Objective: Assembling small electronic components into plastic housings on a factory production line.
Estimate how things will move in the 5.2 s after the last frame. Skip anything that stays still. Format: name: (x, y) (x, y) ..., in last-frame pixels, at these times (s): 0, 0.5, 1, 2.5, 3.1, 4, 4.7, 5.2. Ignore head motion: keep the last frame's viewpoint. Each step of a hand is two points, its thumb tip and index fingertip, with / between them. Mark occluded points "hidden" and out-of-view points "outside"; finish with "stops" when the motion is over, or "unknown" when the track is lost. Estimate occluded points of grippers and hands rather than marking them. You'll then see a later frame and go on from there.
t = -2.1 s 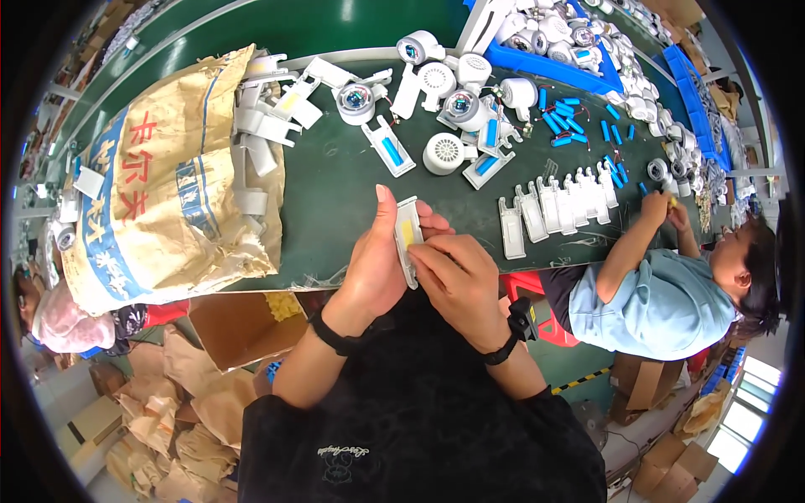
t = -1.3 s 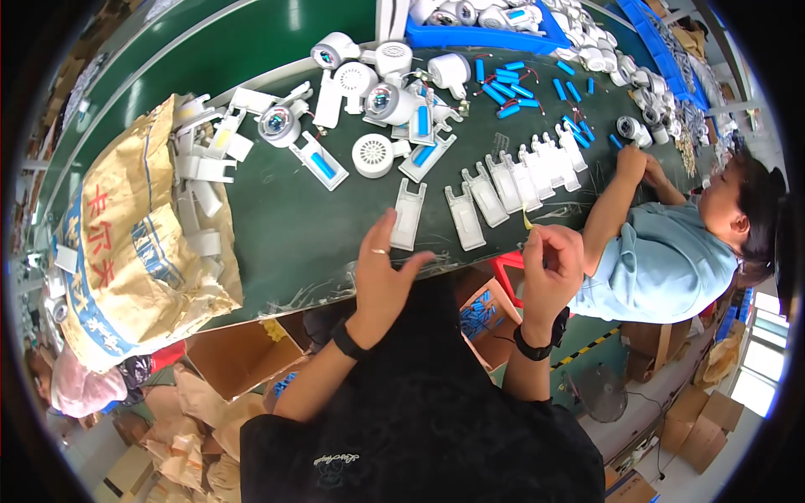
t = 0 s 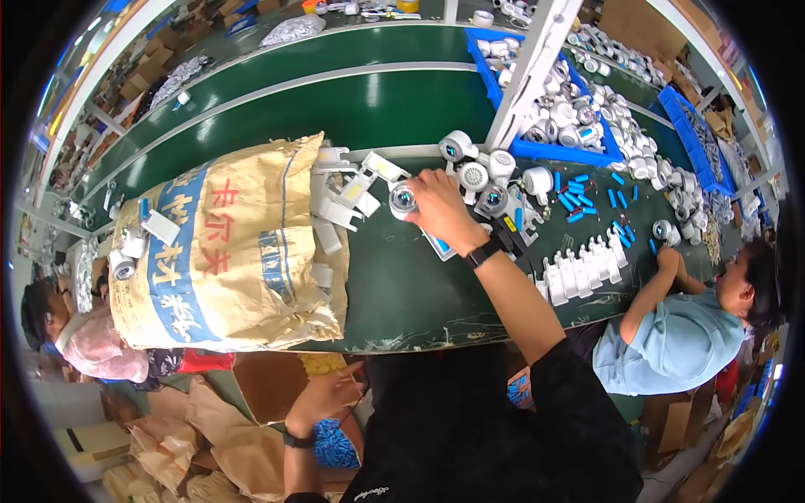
white fan head with wired battery handle: (404, 199) (394, 213) (375, 210) (373, 91) (364, 85) (359, 86) (290, 52) (290, 52)
white fan head with wired battery handle: (455, 147) (455, 147) (455, 147) (455, 147) (455, 147) hidden (449, 124) (391, 84)
white fan head with wired battery handle: (501, 165) (501, 165) (501, 165) (501, 165) (501, 165) (501, 165) (501, 165) (440, 137)
left hand: (357, 387)/(356, 363) (408, 233)/(387, 197) (391, 222)/(363, 193) (377, 129)/(363, 105) (371, 129)/(355, 105) (356, 122)/(346, 99) (457, 130)/(433, 116) (403, 87)/(380, 88)
right hand: (413, 215)/(411, 185) (433, 231)/(435, 213) (414, 224)/(422, 213) (404, 123)/(405, 117) (394, 125)/(396, 119) (397, 111)/(400, 98) (459, 150)/(461, 137) (438, 129)/(435, 122)

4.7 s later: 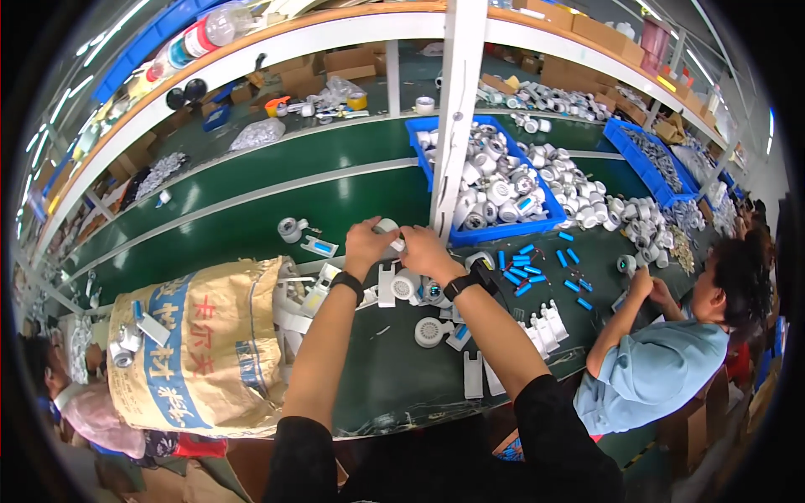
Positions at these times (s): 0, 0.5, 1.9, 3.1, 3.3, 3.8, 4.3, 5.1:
white fan head with wired battery handle: (386, 231) (335, 200) (338, 194) (304, 194) stops
white fan head with wired battery handle: (479, 264) (387, 242) (395, 219) (375, 214) (369, 210) (364, 211) (356, 210) (332, 214)
left hand: (398, 232)/(377, 221) (349, 196)/(330, 198) (330, 207)/(336, 214) (351, 227)/(362, 225) (360, 232)/(370, 230) (360, 224)/(366, 226) (361, 215)/(364, 218) (324, 230)/(328, 232)
right hand: (403, 250)/(403, 238) (384, 232)/(381, 225) (390, 220)/(390, 211) (383, 216)/(381, 203) (383, 221)/(380, 213) (370, 225)/(369, 222) (368, 220)/(366, 213) (334, 232)/(335, 228)

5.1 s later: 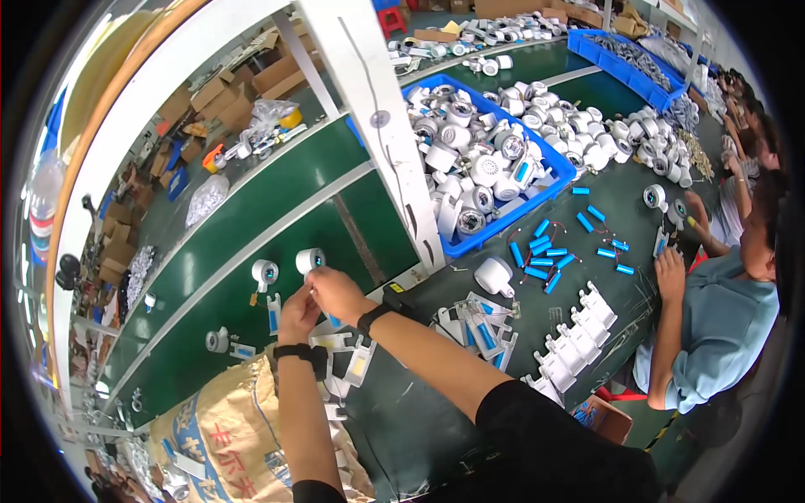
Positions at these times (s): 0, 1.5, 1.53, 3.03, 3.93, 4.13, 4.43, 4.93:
white fan head with wired battery handle: (309, 262) (274, 278) stops
white fan head with wired battery handle: (493, 275) hidden hidden (286, 263) (271, 265) (271, 266) (268, 268) (262, 273)
left hand: (308, 283)/(314, 282) (340, 289)/(322, 285) (367, 294)/(343, 286) (318, 260)/(296, 233) stops
right hand: (317, 288)/(316, 283) (431, 300)/(422, 286) (444, 305)/(435, 291) (341, 257)/(347, 254) (332, 252)/(333, 250) stops

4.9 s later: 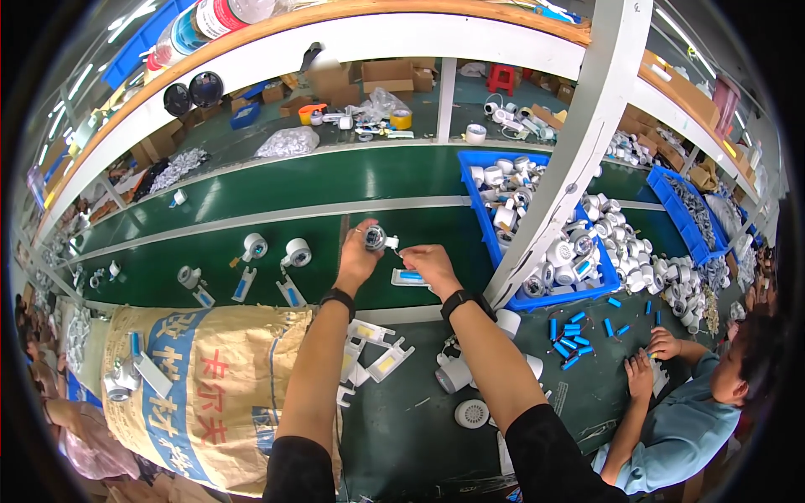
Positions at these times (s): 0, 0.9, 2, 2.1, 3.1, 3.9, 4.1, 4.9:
white fan head with wired battery handle: (374, 236) (291, 258) stops
white fan head with wired battery handle: (508, 322) (484, 316) (414, 269) (409, 267) (401, 244) (354, 255) stops
white fan head with wired battery handle: (416, 356) (416, 356) (416, 356) (416, 356) (416, 356) (414, 354) (412, 356) (388, 370)
left hand: (381, 254)/(375, 221) (411, 282)/(393, 270) (383, 293)/(378, 279) (379, 289)/(373, 273) (396, 271)/(385, 259) (427, 352)/(400, 329) (419, 359)/(396, 337) (398, 362)/(382, 324)
right hand: (403, 255)/(402, 255) (482, 327)/(497, 310) (407, 279)/(417, 261) (409, 265)/(414, 259) (411, 253)/(410, 256) (471, 361)/(466, 349) (475, 372)/(470, 357) (424, 394)/(422, 382)

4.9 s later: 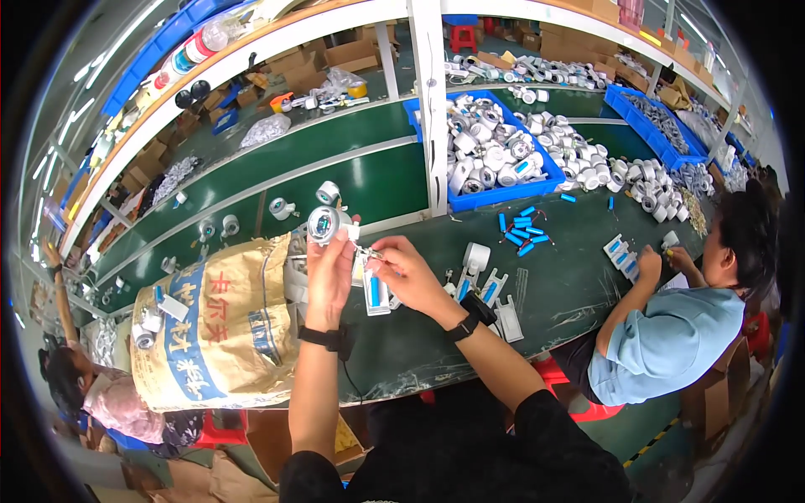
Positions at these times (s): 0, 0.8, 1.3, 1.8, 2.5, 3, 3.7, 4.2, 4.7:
white fan head with wired battery handle: (326, 225) (328, 210) (321, 152) (325, 147) (327, 147) (333, 164) (281, 189) stops
white fan head with wired battery handle: (404, 282) (404, 282) (404, 282) (404, 282) (404, 282) (404, 282) (408, 285) (379, 262) (339, 251)
left hand: (343, 234)/(332, 212) (371, 210)/(332, 182) (354, 157)/(324, 141) (347, 160)/(327, 149) (347, 161)/(331, 151) (350, 181)/(338, 170) (373, 222)/(365, 222) (364, 256)/(384, 257) (317, 246)/(356, 235)
right hand: (374, 266)/(373, 259) (400, 219)/(393, 219) (380, 166)/(373, 166) (363, 167)/(360, 168) (364, 169)/(361, 170) (362, 183)/(362, 185) (402, 296)/(419, 273) (382, 278)/(381, 232) (368, 287)/(374, 261)

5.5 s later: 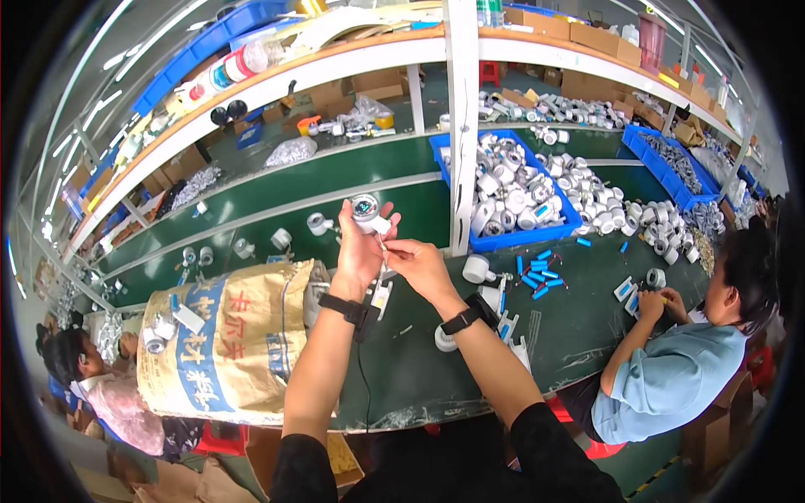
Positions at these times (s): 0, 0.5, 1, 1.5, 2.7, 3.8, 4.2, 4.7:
white fan head with wired battery handle: (366, 209) (364, 180) (368, 185) (369, 184) (342, 221) hidden hidden hidden
white fan head with wired battery handle: (447, 338) (447, 338) (447, 338) (447, 338) (445, 292) (376, 221) (372, 194) (367, 195)
left hand: (341, 201)/(377, 202) (346, 172)/(374, 176) (353, 177)/(377, 183) (352, 177)/(377, 183) (412, 268)/(417, 251) (362, 204)/(373, 210) (355, 180)/(370, 188) (347, 192)/(367, 191)
right hand: (383, 256)/(384, 246) (375, 214)/(377, 209) (377, 215)/(378, 210) (376, 215)/(378, 210) (454, 291)/(440, 292) (400, 252)/(401, 250) (388, 213)/(388, 214) (389, 219)/(390, 213)

